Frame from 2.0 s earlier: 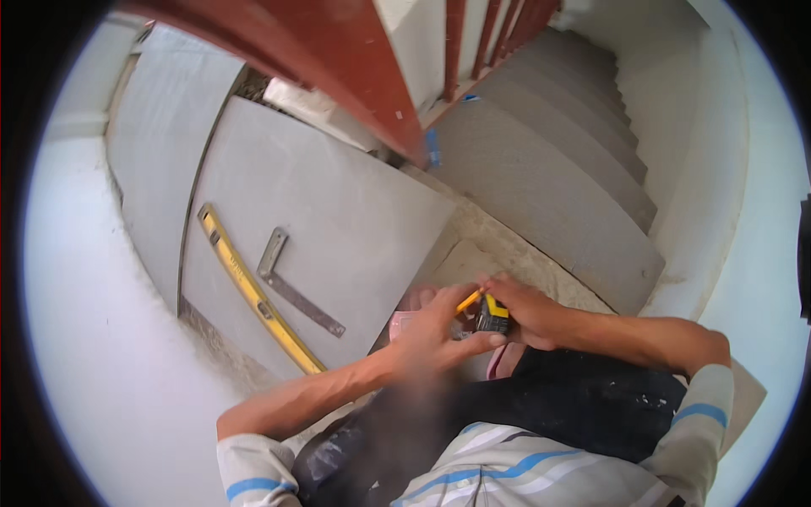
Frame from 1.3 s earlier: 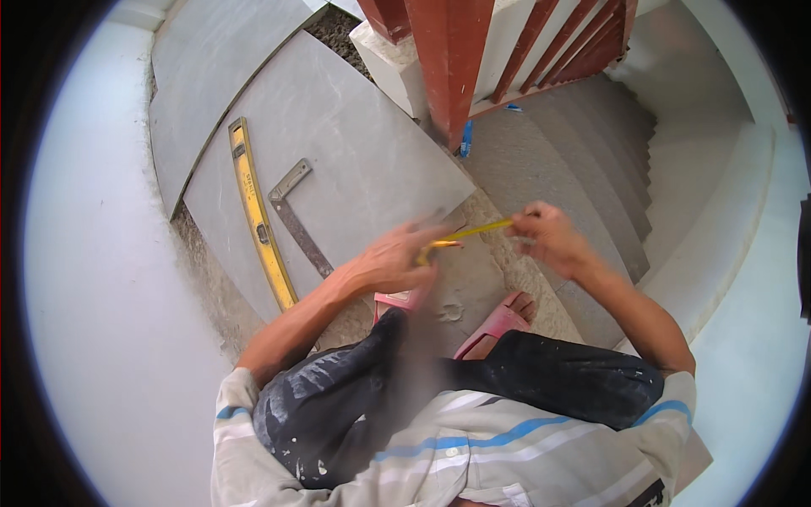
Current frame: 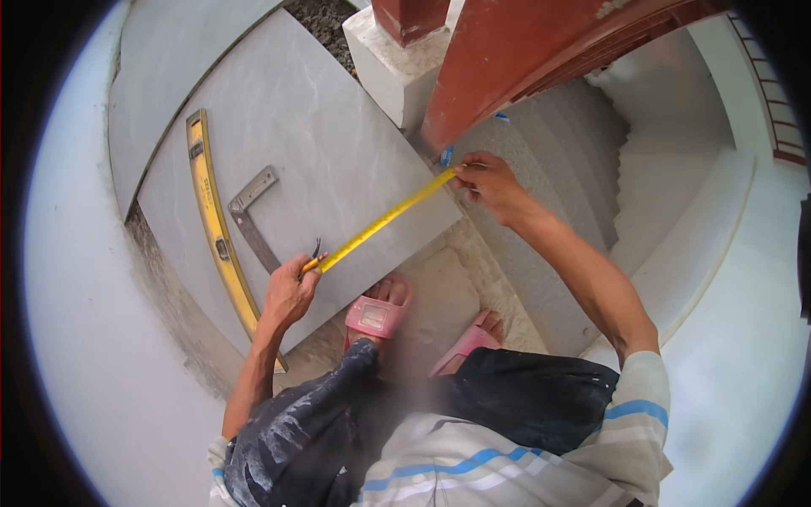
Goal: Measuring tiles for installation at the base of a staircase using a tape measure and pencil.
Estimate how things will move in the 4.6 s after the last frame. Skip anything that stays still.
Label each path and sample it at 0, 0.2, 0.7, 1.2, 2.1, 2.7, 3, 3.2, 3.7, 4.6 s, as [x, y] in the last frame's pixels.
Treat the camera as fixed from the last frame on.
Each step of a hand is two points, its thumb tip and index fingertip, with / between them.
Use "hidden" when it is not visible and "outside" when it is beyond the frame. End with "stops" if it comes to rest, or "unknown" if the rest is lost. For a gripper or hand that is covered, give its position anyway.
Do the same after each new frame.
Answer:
yellow and black tape measure: [308, 273] [326, 256] [333, 227] [334, 222] [335, 220] [336, 222] [334, 222] [333, 223] [335, 221] [340, 220]
yellow pencil: [313, 264] [331, 246] [338, 214] [341, 211] [342, 206] [343, 203] [340, 205] [340, 204] [343, 201] [348, 200]
left hand: [315, 268]/[310, 269] [333, 251]/[326, 253] [339, 221]/[334, 223] [338, 217]/[334, 218] [339, 214]/[332, 213] [336, 215]/[331, 216] [334, 215]/[331, 217] [335, 214]/[329, 216] [334, 214]/[333, 215] [338, 214]/[336, 213]
right hand: [456, 167]/[459, 162] [438, 174]/[441, 166] [434, 165]/[440, 154] [447, 173]/[447, 166] [448, 178]/[444, 177] [464, 187]/[458, 187] [463, 186]/[457, 185] [463, 189]/[456, 187] [468, 188]/[462, 186] [472, 189]/[466, 186]

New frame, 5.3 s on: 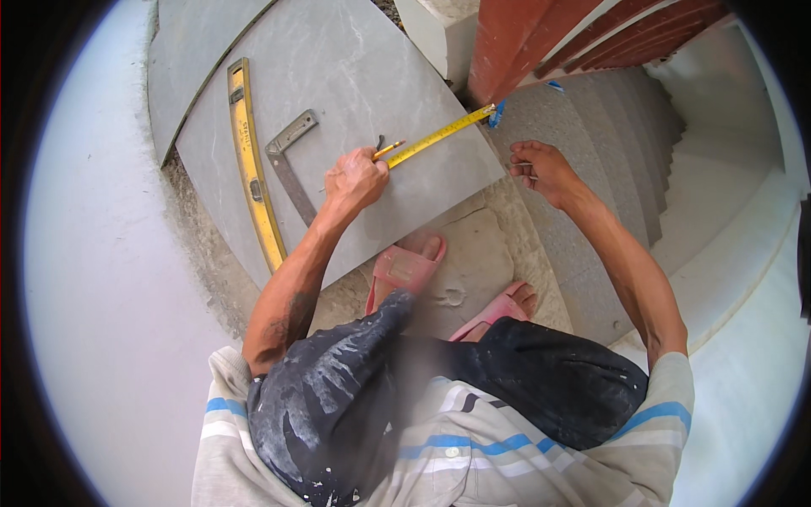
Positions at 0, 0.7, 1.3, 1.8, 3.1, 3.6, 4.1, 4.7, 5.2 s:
yellow and black tape measure: [378, 170] [380, 168] [379, 168] [379, 167] [379, 166] [379, 167] [379, 167] [379, 168] [300, 179]
yellow pencil: [388, 150] [389, 148] [390, 148] [388, 147] [389, 148] [388, 147] [388, 148] [389, 149] [296, 164]
left hand: [378, 162]/[378, 160] [379, 161]/[379, 159] [379, 161]/[378, 158] [378, 160]/[377, 159] [377, 160]/[377, 160] [377, 160]/[377, 159] [378, 160]/[377, 159] [380, 161]/[377, 159] [307, 166]/[309, 162]
right hand: [517, 151]/[512, 147] [521, 153]/[516, 149] [520, 153]/[515, 149] [519, 151]/[514, 149] [521, 152]/[515, 150] [521, 152]/[516, 149] [522, 152]/[516, 150] [524, 152]/[518, 149] [535, 163]/[530, 160]

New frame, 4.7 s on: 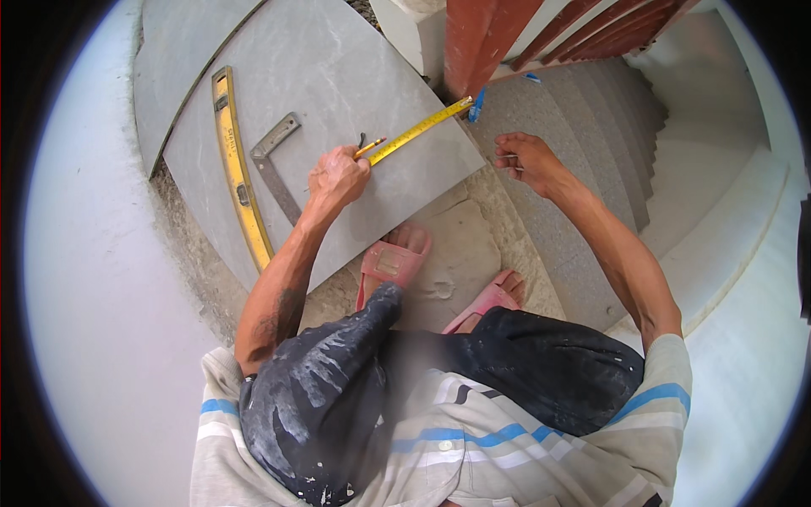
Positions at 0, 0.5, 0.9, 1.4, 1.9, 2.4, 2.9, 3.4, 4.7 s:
yellow and black tape measure: [360, 166] [283, 182] [265, 146] [274, 133] [300, 154] [306, 166] [307, 164] [309, 165] [347, 194]
yellow pencil: [369, 147] [279, 167] [267, 125] [277, 113] [304, 134] [308, 147] [308, 146] [311, 146] [351, 176]
left hand: [360, 159]/[358, 157] [289, 168]/[292, 164] [267, 133]/[265, 137] [276, 121]/[273, 125] [305, 143]/[299, 148] [309, 155]/[303, 165] [311, 153]/[304, 163] [314, 153]/[306, 162] [350, 183]/[345, 185]
right hand: [502, 142]/[496, 140] [514, 152]/[509, 150] [542, 201]/[538, 199] [539, 193]/[534, 192] [537, 198]/[532, 196] [524, 203]/[521, 200] [521, 205]/[517, 204] [519, 214]/[510, 207] [519, 220]/[505, 209]

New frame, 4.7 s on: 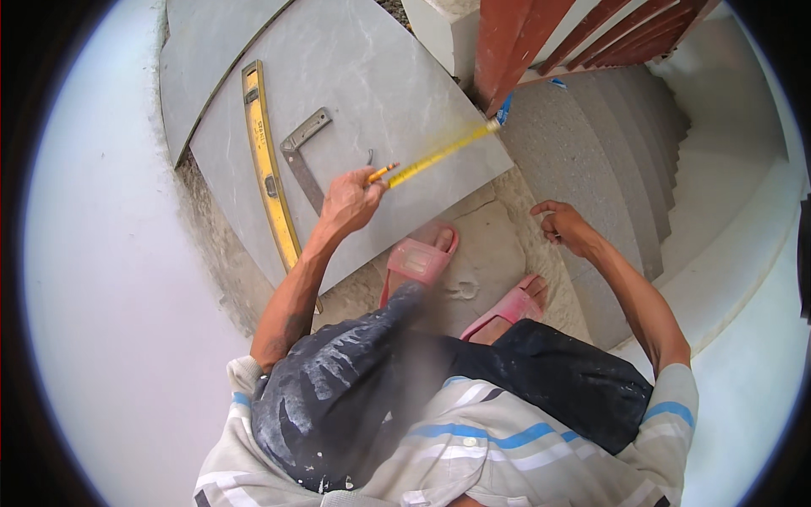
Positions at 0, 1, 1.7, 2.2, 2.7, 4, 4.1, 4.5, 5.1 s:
yellow and black tape measure: [376, 190] [431, 292] [432, 293] [433, 294] [404, 276] stops
yellow pencil: [381, 172] [452, 279] [453, 280] [457, 280] [450, 263] [451, 259] [450, 258] [453, 259] [448, 264]
left hand: [380, 180]/[374, 182] [433, 288]/[428, 281] [435, 291]/[427, 286] [438, 296]/[432, 287] [431, 287]/[439, 273] [429, 284]/[427, 270] [429, 283]/[427, 270] [439, 285]/[428, 278] [433, 286]/[424, 279]
right hand: [547, 225]/[534, 213] [546, 224]/[532, 213] [538, 215]/[522, 203] [539, 211]/[523, 200] [555, 231]/[542, 219] [565, 236]/[549, 224] [562, 234]/[546, 222] [557, 229]/[542, 217] [555, 227]/[539, 214]

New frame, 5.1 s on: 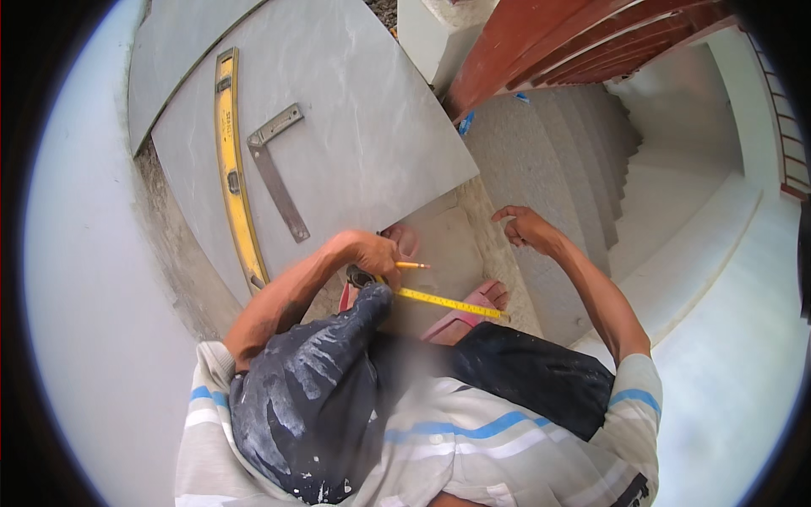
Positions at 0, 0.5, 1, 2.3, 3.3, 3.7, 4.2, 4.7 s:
yellow and black tape measure: [365, 275] [404, 263] [424, 242] [478, 307] [495, 261] [504, 256] [505, 264] [355, 220]
yellow pencil: [411, 265] [415, 233] [441, 223] [398, 203] [425, 211] [418, 195] [426, 204] [358, 198]
left hand: [396, 287]/[386, 280] [426, 255]/[421, 259] [433, 233]/[430, 228] [372, 211]/[367, 163] [408, 220]/[407, 180] [396, 208]/[399, 153] [415, 215]/[423, 201] [366, 221]/[363, 184]
right hand: [513, 231]/[497, 220] [442, 281]/[441, 281] [444, 243]/[432, 245] [466, 282]/[463, 292] [488, 248]/[492, 256] [494, 240]/[499, 248] [496, 237]/[499, 246] [373, 194]/[366, 196]

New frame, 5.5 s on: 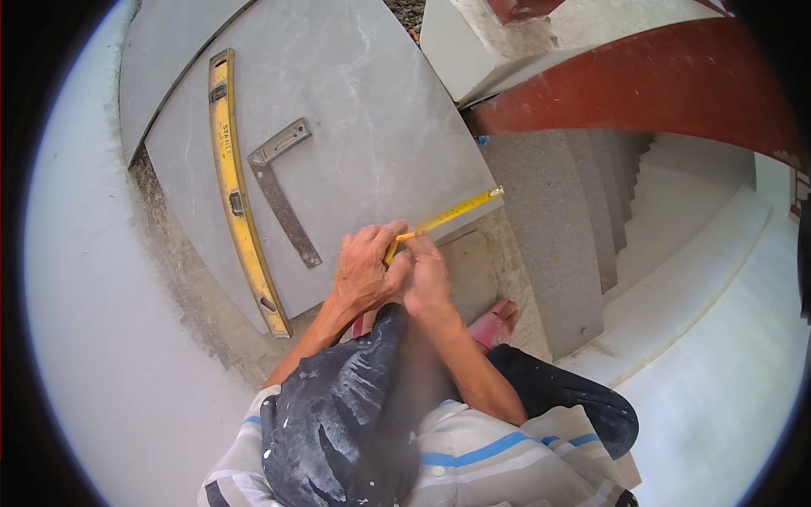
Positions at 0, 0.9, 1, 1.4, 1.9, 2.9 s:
yellow and black tape measure: [394, 251] [395, 252] [396, 252] [397, 253] [407, 247] [460, 293]
yellow pencil: [407, 236] [412, 234] [413, 235] [412, 237] [402, 235] [381, 232]
left hand: [402, 254]/[403, 224] [404, 253]/[405, 224] [404, 254]/[405, 224] [405, 258]/[409, 227] [416, 263]/[413, 232] [409, 238]/[419, 244]
right hand: [407, 233]/[403, 224] [411, 232]/[406, 222] [411, 233]/[406, 222] [414, 233]/[409, 224] [415, 229]/[405, 231] [486, 255]/[467, 262]

